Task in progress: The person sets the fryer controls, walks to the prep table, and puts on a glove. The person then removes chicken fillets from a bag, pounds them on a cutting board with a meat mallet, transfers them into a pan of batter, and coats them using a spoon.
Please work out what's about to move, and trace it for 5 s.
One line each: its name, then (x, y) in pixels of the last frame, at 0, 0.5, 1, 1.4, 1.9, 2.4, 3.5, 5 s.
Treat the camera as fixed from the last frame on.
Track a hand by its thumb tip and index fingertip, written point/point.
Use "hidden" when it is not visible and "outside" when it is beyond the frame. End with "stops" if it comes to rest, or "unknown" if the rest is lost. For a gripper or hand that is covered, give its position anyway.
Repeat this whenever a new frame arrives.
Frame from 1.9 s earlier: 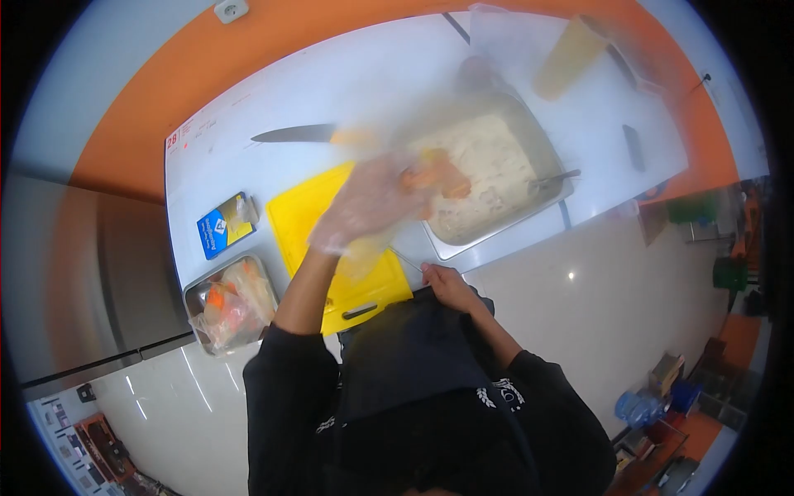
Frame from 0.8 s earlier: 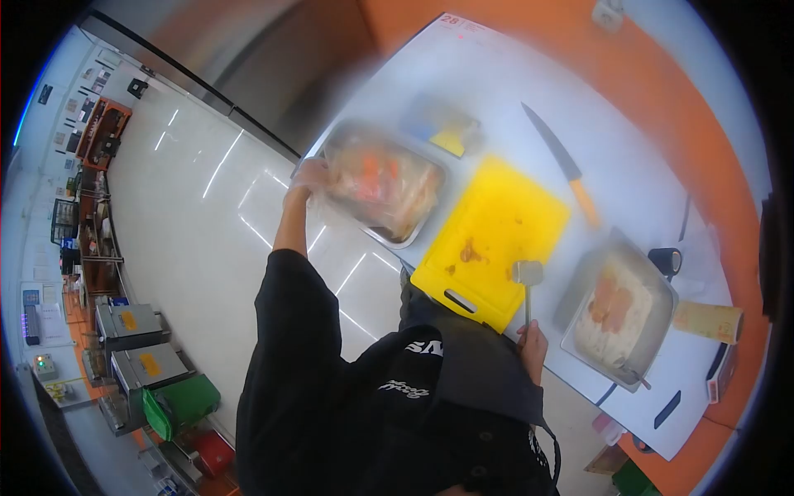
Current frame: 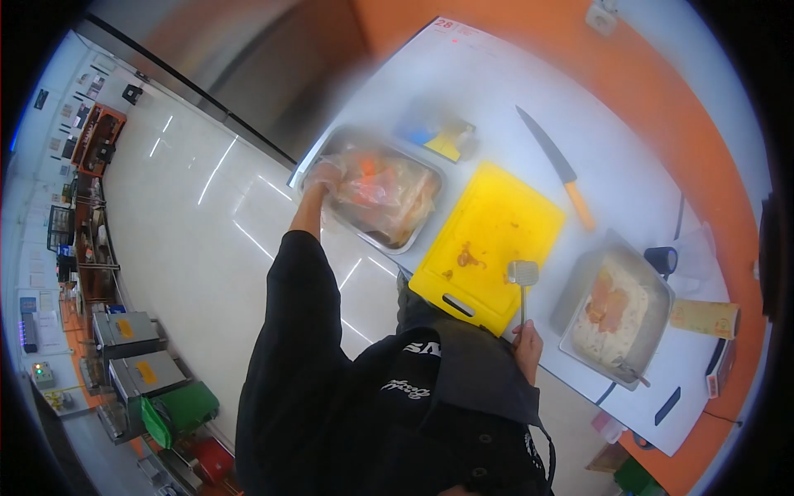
metal meat mallet: (522, 278) (524, 278) (525, 278) (529, 276) (529, 274) (530, 274) (533, 277) (513, 244)
raw chicken fillet: hidden hidden hidden hidden (328, 176) (430, 173) (531, 242) (500, 228)
left hand: (336, 181)/(332, 170) (333, 180)/(330, 171) (335, 192)/(327, 191) (340, 183)/(334, 178) (321, 163)/(315, 159) (415, 167)/(408, 155) (509, 242)/(516, 233) (492, 220)/(489, 216)
right hand: (530, 322)/(514, 334) (530, 322)/(515, 333) (531, 322)/(515, 332) (533, 320)/(518, 330) (534, 320)/(518, 330) (534, 319)/(518, 329) (536, 323)/(520, 331) (529, 290)/(522, 298)

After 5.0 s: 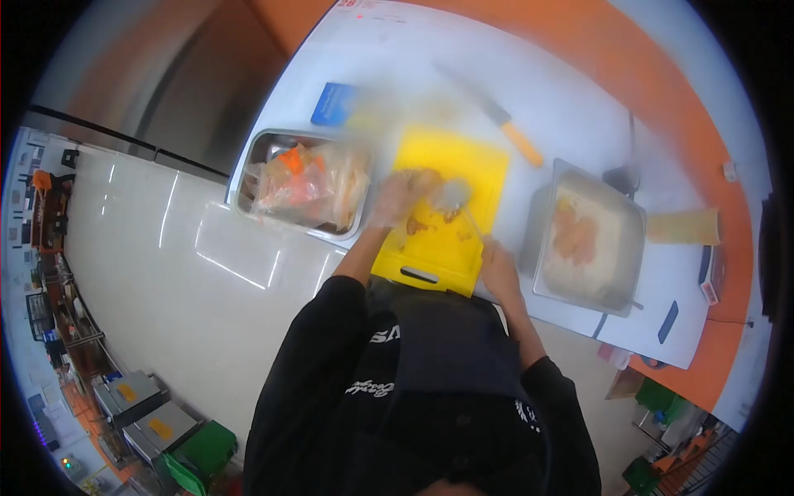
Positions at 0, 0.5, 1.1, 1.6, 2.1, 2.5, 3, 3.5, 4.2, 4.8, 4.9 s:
metal meat mallet: (458, 200) (453, 212) (433, 182) (454, 203) (458, 212) (480, 239) (482, 236) (475, 233) (467, 229) stops
raw chicken fillet: (426, 185) (427, 188) (436, 193) (436, 193) (442, 189) (468, 207) (540, 207) (558, 255) stops
left hand: (428, 181)/(425, 178) (421, 179)/(419, 178) (414, 180)/(407, 167) (416, 179)/(407, 166) (446, 181)/(428, 188) (461, 185)/(440, 194) (555, 208)/(544, 211) (579, 226)/(576, 206) (253, 183)/(247, 186) (284, 180)/(269, 173) (285, 182)/(269, 175)
right hand: (487, 241)/(483, 251) (481, 246)/(478, 257) (462, 213)/(456, 220) (482, 238)/(478, 249) (485, 252)/(480, 254) (502, 279)/(492, 295) (503, 279)/(491, 291) (508, 282)/(496, 290) (490, 265)/(483, 285) stops

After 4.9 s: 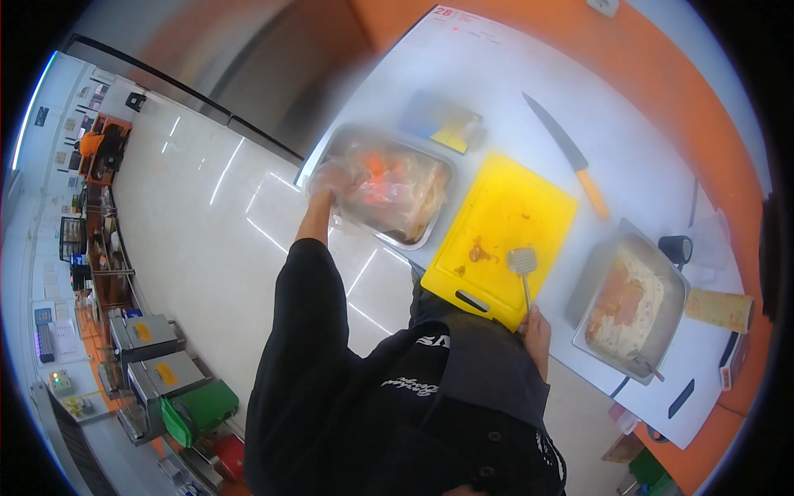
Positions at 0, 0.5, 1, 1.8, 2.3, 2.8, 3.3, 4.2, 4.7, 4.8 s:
metal meat mallet: (522, 267) (525, 266) (526, 265) (542, 256) (543, 250) (568, 249) (542, 240) (509, 228) (516, 250) (516, 250)
raw chicken fillet: hidden hidden (325, 175) (511, 218) (519, 237) (534, 246) (520, 236) stops
left hand: (361, 179)/(345, 168) (354, 176)/(344, 171) (319, 171)/(325, 175) (505, 215)/(507, 217) (525, 227)/(512, 229) (538, 231)/(526, 226) (508, 223)/(503, 216) (485, 203)/(485, 197) (490, 204)/(487, 198) (492, 205)/(489, 200)
right hand: (537, 306)/(524, 323) (538, 307)/(524, 322) (538, 307)/(524, 322) (547, 306)/(532, 317) (546, 293)/(532, 303) (563, 300)/(545, 306) (550, 289)/(537, 296) (526, 267)/(519, 274) (532, 293)/(526, 299) (535, 294)/(529, 300)

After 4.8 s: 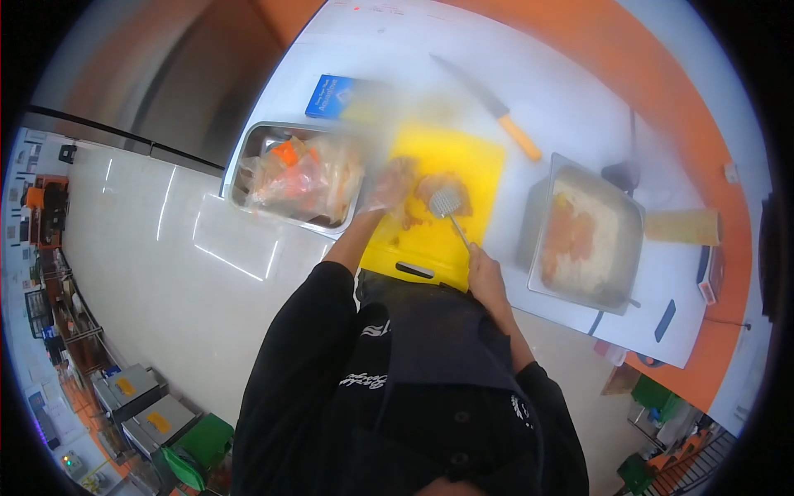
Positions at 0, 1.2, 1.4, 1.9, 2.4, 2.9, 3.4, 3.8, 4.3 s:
metal meat mallet: (447, 208) (490, 187) (485, 185) (458, 190) stops
metal spoon: (623, 299) (623, 299) (623, 299) (623, 299) (623, 299) (623, 289) (619, 292) (605, 288) (609, 280)
raw chicken fillet: (443, 191) (452, 196) (456, 196) (444, 179) (604, 252) (607, 238) stops
left hand: (413, 169)/(410, 165) (446, 193)/(425, 192) (440, 195)/(428, 193) (458, 173)/(452, 166) (638, 260)/(634, 254) (593, 165)/(584, 152) (414, 182)/(412, 182) (424, 187)/(423, 190) (422, 190)/(424, 192)
right hand: (477, 247)/(473, 256) (498, 235)/(489, 243) (496, 235)/(490, 237) (466, 277)/(464, 283) (569, 347)/(560, 354) (633, 305)/(633, 300) (640, 302)/(639, 300) (622, 295)/(621, 294) (631, 289)/(626, 285)

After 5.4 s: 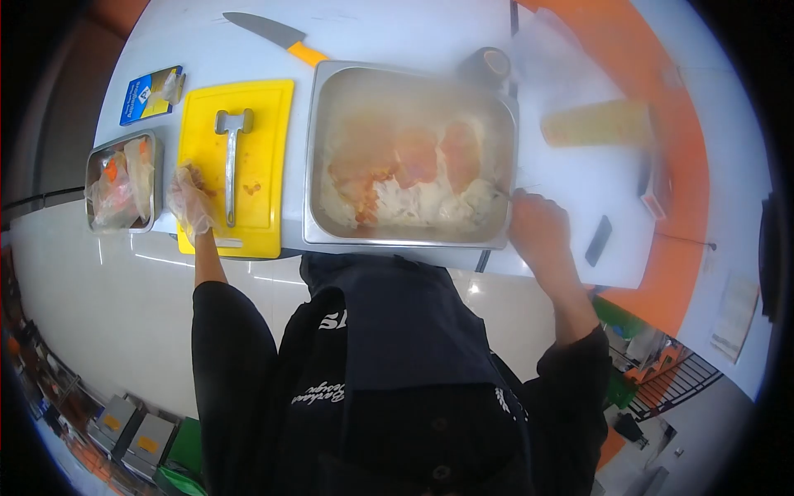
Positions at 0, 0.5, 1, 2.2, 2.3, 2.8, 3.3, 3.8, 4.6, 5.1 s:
metal spoon: (499, 192) (480, 218) (486, 196) (474, 198) (481, 192) (495, 163) (464, 164) (499, 161) (488, 140) (497, 162)
right hand: (517, 218)/(516, 210) (496, 220)/(498, 225) (523, 216)/(520, 214) (485, 202)/(485, 200) (494, 193)/(494, 192) (516, 174)/(506, 163) (481, 176)/(479, 167) (530, 173)/(531, 164) (501, 144)/(509, 138) (516, 182)/(516, 170)

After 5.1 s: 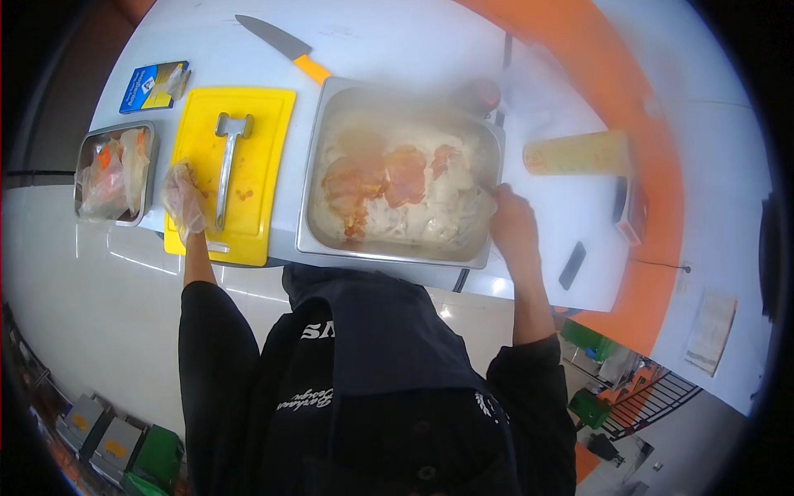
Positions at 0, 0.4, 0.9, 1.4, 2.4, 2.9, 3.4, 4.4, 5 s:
metal spoon: (481, 187) (479, 178) (483, 191) (476, 180) (449, 233) (444, 239) (485, 185) (473, 150) (490, 160)
right hand: (499, 206)/(500, 195) (500, 195)/(501, 190) (506, 198)/(503, 191) (499, 188)/(498, 181) (469, 236)/(463, 230) (479, 240)/(473, 235) (504, 193)/(501, 182) (500, 164)/(496, 158) (502, 188)/(501, 179)

